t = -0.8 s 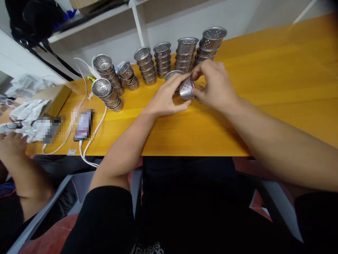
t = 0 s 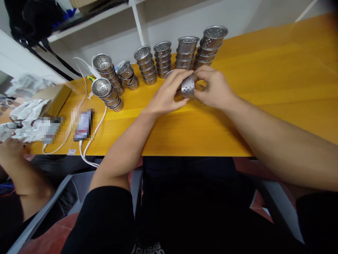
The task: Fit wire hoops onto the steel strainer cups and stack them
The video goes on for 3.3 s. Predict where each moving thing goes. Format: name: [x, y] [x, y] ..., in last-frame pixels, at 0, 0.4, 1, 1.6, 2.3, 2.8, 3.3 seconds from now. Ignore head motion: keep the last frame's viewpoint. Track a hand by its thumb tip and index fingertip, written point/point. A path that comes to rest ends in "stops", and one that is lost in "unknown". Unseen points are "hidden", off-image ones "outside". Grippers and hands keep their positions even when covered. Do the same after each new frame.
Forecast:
perforated steel strainer cup: [187, 87] [186, 85] [178, 78] [178, 79] [157, 70] [171, 70] [172, 70]
thin wire hoop: [194, 86] [193, 83] [189, 82] [185, 85] [193, 93] hidden hidden
left hand: [187, 100]/[192, 72] [188, 102]/[191, 72] [174, 92]/[176, 67] [174, 91]/[176, 69] [160, 76]/[149, 54] [173, 82]/[163, 57] [173, 82]/[164, 55]
right hand: [180, 91]/[184, 87] [184, 82]/[186, 78] [186, 88]/[182, 78] [179, 94]/[177, 88] [187, 93]/[192, 88] [177, 98]/[178, 66] [178, 98]/[178, 67]

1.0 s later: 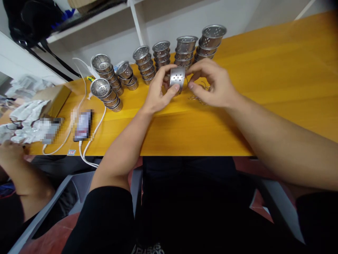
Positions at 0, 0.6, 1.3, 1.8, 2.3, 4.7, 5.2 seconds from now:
perforated steel strainer cup: [177, 78] [177, 79] [156, 70] [170, 70] [171, 70] [174, 74] [174, 74]
perforated steel strainer cup: [124, 70] [124, 70] [124, 70] [124, 70] [124, 70] hidden [123, 63]
thin wire hoop: [188, 82] [184, 85] [192, 92] hidden hidden hidden hidden
left hand: [174, 92]/[175, 67] [173, 91]/[175, 69] [159, 76]/[148, 54] [172, 82]/[162, 57] [172, 82]/[163, 55] unknown
right hand: [185, 88]/[181, 78] [178, 94]/[176, 88] [186, 93]/[191, 88] [177, 98]/[177, 66] [178, 98]/[177, 67] [179, 101]/[176, 69] [180, 100]/[177, 70]

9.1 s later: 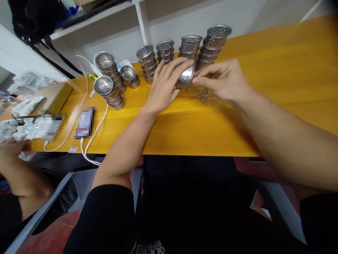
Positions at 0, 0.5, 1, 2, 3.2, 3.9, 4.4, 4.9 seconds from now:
perforated steel strainer cup: [178, 73] [178, 73] [178, 73] [178, 73] [188, 76] [255, 14] [246, 32] [241, 41]
perforated steel strainer cup: [186, 75] [178, 73] [167, 65] [176, 66] [188, 67] [270, 2] [254, 21] [245, 32]
stack of steel strainer cups: [177, 86] [177, 86] [177, 86] [177, 86] [187, 86] [235, 39] [232, 51] [230, 58]
thin wire hoop: [193, 78] [189, 77] [193, 92] hidden hidden hidden hidden hidden
left hand: [178, 86]/[191, 63] [175, 82]/[185, 58] [167, 77]/[162, 47] [179, 74]/[173, 62] [188, 85]/[179, 67] [186, 83]/[181, 68] [159, 62]/[153, 62] [149, 73]/[137, 74]
right hand: [191, 83]/[193, 82] [191, 86]/[192, 83] [185, 98]/[193, 94] [181, 100]/[181, 66] [177, 98]/[184, 71] [216, 57]/[239, 31] unknown

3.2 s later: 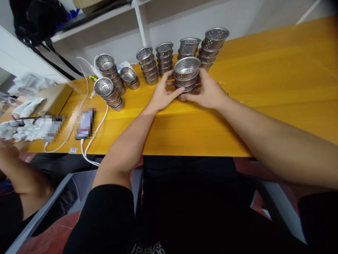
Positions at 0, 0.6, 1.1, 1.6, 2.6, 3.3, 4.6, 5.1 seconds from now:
perforated steel strainer cup: [187, 78] [251, 18] [243, 34] [238, 43] stops
perforated steel strainer cup: [187, 68] [265, 6] [250, 25] [243, 35] stops
stack of steel strainer cups: [186, 87] [232, 41] [230, 53] [228, 60] stops
perforated steel strainer cup: [128, 75] [128, 75] [128, 75] [127, 73] [168, 46] [187, 71] [180, 88] [164, 87]
left hand: [187, 87]/[178, 69] [185, 84]/[180, 70] [158, 64]/[153, 64] [148, 74]/[136, 76] [175, 75]/[171, 71] [184, 85]/[181, 69] [182, 99]/[185, 81] [165, 97]/[162, 84]
right hand: [177, 99]/[183, 72] [214, 59]/[236, 34] unknown

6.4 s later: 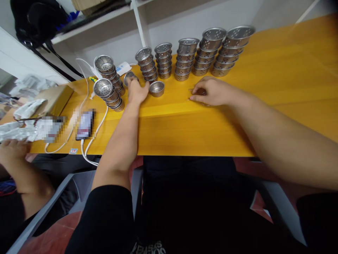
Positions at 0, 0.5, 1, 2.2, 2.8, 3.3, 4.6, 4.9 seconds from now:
perforated steel strainer cup: [130, 80] [152, 57] [182, 77] [178, 89] [175, 85] [154, 79] [154, 86] [154, 86]
left hand: [147, 83]/[141, 83] [159, 66]/[146, 60] [184, 90]/[176, 87] [180, 97]/[185, 78] [180, 95]/[178, 75] [165, 80]/[153, 67] [154, 70]/[147, 77] [139, 88]/[138, 81]
right hand: [187, 99]/[193, 97] [187, 90]/[191, 87] [182, 91]/[183, 66] [181, 91]/[187, 92] [185, 83]/[190, 84] [185, 94]/[196, 93] [188, 94]/[192, 95] [185, 93]/[191, 94]

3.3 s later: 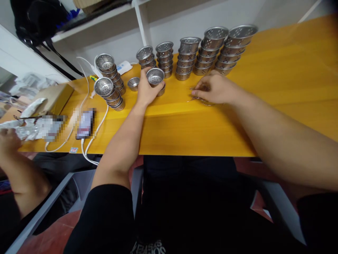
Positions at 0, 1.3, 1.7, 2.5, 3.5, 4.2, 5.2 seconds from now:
perforated steel strainer cup: [155, 78] [156, 85] stops
perforated steel strainer cup: [134, 84] [134, 84] [135, 83] [133, 53] [183, 84] [179, 83] [178, 83]
left hand: [166, 80]/[153, 67] [155, 69]/[148, 76] [140, 88]/[138, 80] [165, 59]/[153, 58] [188, 96]/[188, 77] [183, 94]/[187, 75] [182, 93]/[180, 73]
right hand: [186, 94]/[197, 92] [188, 94]/[193, 94] [186, 93]/[192, 93] [186, 90]/[191, 91] [183, 97]/[178, 95] [177, 96]/[179, 91] [178, 91]/[180, 88]

